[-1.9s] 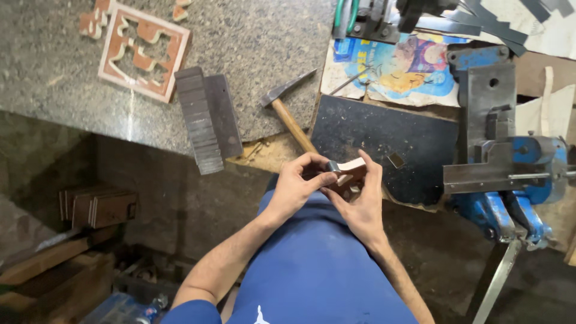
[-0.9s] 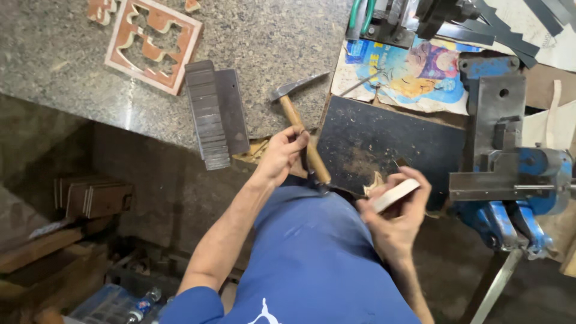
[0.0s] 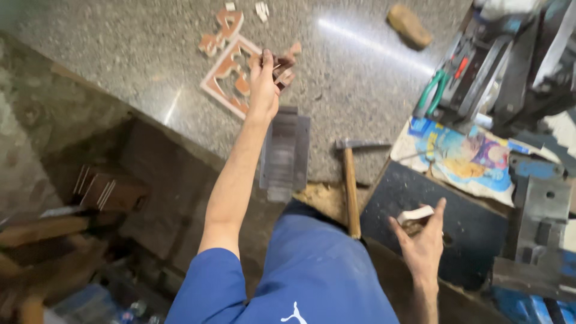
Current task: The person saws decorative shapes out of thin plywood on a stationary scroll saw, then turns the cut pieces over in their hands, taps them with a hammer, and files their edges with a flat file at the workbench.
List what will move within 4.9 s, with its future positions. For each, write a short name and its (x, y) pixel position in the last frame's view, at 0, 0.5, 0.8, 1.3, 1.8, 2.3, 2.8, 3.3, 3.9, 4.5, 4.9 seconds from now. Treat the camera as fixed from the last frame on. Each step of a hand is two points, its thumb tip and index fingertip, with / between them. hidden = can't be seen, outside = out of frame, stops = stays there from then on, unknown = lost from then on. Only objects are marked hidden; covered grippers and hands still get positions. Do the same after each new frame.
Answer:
bent steel strip: (281, 72) (300, 18) (301, 6) (301, 6) (306, 4) (294, 10) stops
decorative plywood cutout: (416, 219) (395, 201) (357, 146) (339, 113) (339, 113) (339, 113) (339, 113) (339, 113) (345, 111) (376, 194) (374, 206)
wooden-handled hammer: (351, 180) (351, 180) (351, 180) (351, 180) (358, 175) (366, 182) (423, 216) (428, 219) (421, 210) (428, 216) (431, 227)
ridged metal block: (285, 153) (285, 153) (285, 153) (293, 162) (297, 168) (297, 168) (292, 162) (287, 128) (278, 103) stops
left hand: (268, 51)/(280, 54) (278, 10)/(262, 5) (265, 83)/(267, 75) (277, 111)/(275, 100) (313, 31)/(313, 21) (290, 48)/(289, 35) (306, 175)/(306, 143) (292, 146)/(303, 122) (336, 115)/(348, 101) (355, 190)/(374, 186) (355, 208)/(373, 203)
right hand: (392, 221)/(446, 200) (371, 199)/(430, 186) (348, 160)/(378, 127) (342, 162)/(365, 140) (356, 197)/(373, 184) (362, 204)/(380, 192) (411, 232)/(432, 233) (418, 237)/(436, 240) (404, 225)/(424, 225) (427, 232)/(441, 233) (482, 190)/(490, 185)

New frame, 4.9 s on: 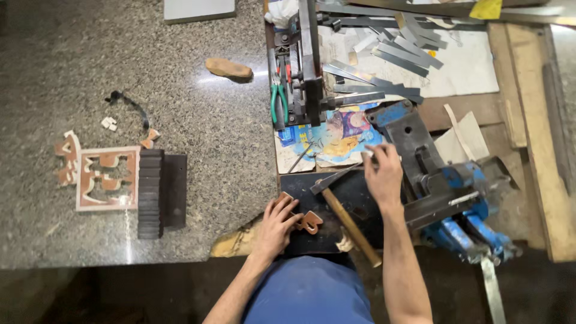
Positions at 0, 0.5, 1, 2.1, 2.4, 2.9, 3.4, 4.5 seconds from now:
decorative plywood cutout: (301, 217) (296, 217) (298, 216) (249, 240) (243, 244) (247, 250) (254, 255) (257, 264)
short flat steel strip: (396, 91) (396, 91) (397, 90) (302, 249) (297, 246) (302, 241) (301, 239) (307, 239)
left hand: (291, 227)/(301, 214) (282, 228)/(295, 211) (291, 232)/(281, 200) (237, 221)/(243, 214) (233, 223)/(238, 216) (241, 232)/(246, 210) (254, 232)/(263, 212) (261, 239)/(272, 223)
right hand: (364, 155)/(367, 147) (341, 99)/(343, 87) (372, 90)/(371, 87) (313, 260)/(317, 240) (309, 256)/(312, 235) (318, 252)/(318, 232) (322, 252)/(316, 230) (325, 258)/(315, 228)

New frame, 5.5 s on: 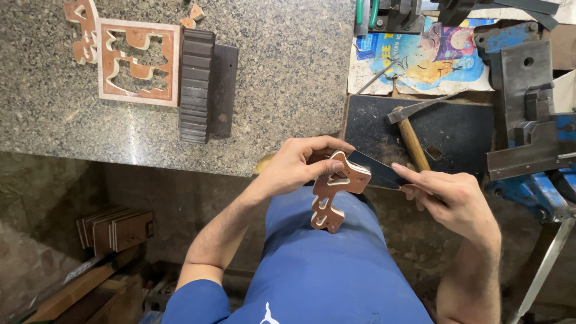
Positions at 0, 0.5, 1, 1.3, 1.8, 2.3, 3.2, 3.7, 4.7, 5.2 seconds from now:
decorative plywood cutout: (334, 189) (335, 186) (335, 184) (347, 169) (361, 150) (363, 141) (359, 133) (364, 170) (354, 173) (354, 172)
short flat steel strip: (392, 178) (391, 176) (388, 177) (384, 164) (391, 146) (396, 134) (377, 134) (393, 136) (368, 150) (393, 147)
left hand: (343, 165)/(351, 150) (343, 161)/(352, 147) (338, 155)/(347, 145) (336, 138)/(342, 128) (345, 139)/(341, 125) (358, 153)/(345, 138) (353, 143)/(343, 128) (356, 140)/(358, 130) (351, 146)/(353, 135) (347, 139)/(350, 132)
right hand: (414, 195)/(395, 165) (413, 192)/(395, 162) (394, 190)/(394, 163) (384, 171)/(393, 145) (388, 152)/(404, 126) (390, 139)/(414, 113) (372, 148)/(389, 111) (389, 154)/(404, 122) (365, 167)/(378, 142) (391, 166)/(401, 147)

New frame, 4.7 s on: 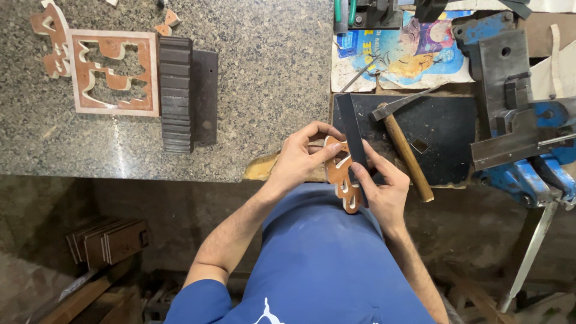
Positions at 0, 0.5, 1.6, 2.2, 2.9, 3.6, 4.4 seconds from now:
decorative plywood cutout: (343, 173) (343, 172) (315, 149) (295, 149) stops
short flat steel strip: (355, 148) (380, 144) (438, 92) outside hidden hidden hidden
left hand: (338, 146)/(339, 135) (333, 139)/(336, 131) (312, 121)/(316, 116) (286, 121)/(286, 115) (282, 117)/(284, 115) (286, 118)/(288, 114) (286, 117)/(289, 113)
right hand: (354, 166)/(364, 140) (379, 163)/(387, 143) (431, 111)/(441, 93) (434, 8)/outside outside (440, 1)/outside outside

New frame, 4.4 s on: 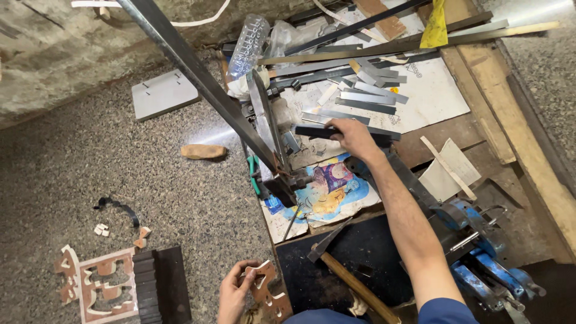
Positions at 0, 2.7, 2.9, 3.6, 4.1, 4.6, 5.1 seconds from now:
decorative plywood cutout: (268, 291) (271, 279) (256, 278) (225, 303) outside outside outside
long flat steel strip: hidden hidden (426, 131) (411, 208) (383, 248) (377, 251) (371, 253)
left hand: (253, 268)/(257, 261) (245, 263)/(249, 252) (226, 266)/(231, 253) (209, 296)/(212, 268) (215, 310)/(221, 284) (220, 317)/(230, 291) (223, 321)/(231, 297)

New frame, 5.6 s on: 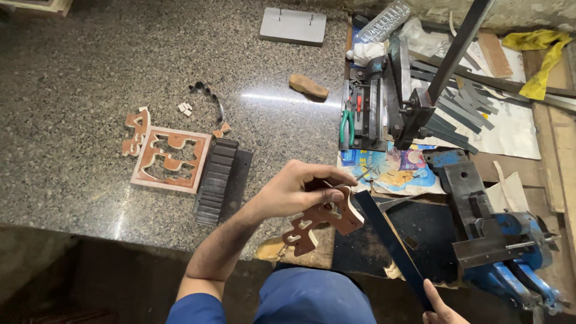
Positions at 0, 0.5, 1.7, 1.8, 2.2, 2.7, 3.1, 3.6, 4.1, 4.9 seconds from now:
decorative plywood cutout: (322, 219) (324, 219) (344, 209) (348, 209) (365, 211) (370, 209) (378, 209) (385, 209) (384, 213) (376, 215)
long flat steel strip: (394, 248) (393, 247) (387, 219) (386, 216) (392, 209) (390, 204) (387, 200) (373, 201) (373, 202) (369, 210)
left hand: (341, 196)/(355, 181) (341, 196)/(355, 182) (337, 179)/(342, 162) (338, 178)/(342, 161) (348, 185)/(345, 166) (350, 200)/(338, 181) (355, 211)/(348, 185) (362, 213)/(362, 200) (363, 213)/(363, 200) (361, 209)/(361, 203)
right hand: (420, 308)/(414, 277) (422, 310)/(416, 285) (403, 293)/(406, 259) (400, 289)/(405, 253) (399, 282)/(408, 248) (394, 275)/(405, 243) (389, 269)/(400, 237) (384, 268)/(392, 235) (381, 266)/(391, 236) (372, 260)/(383, 235)

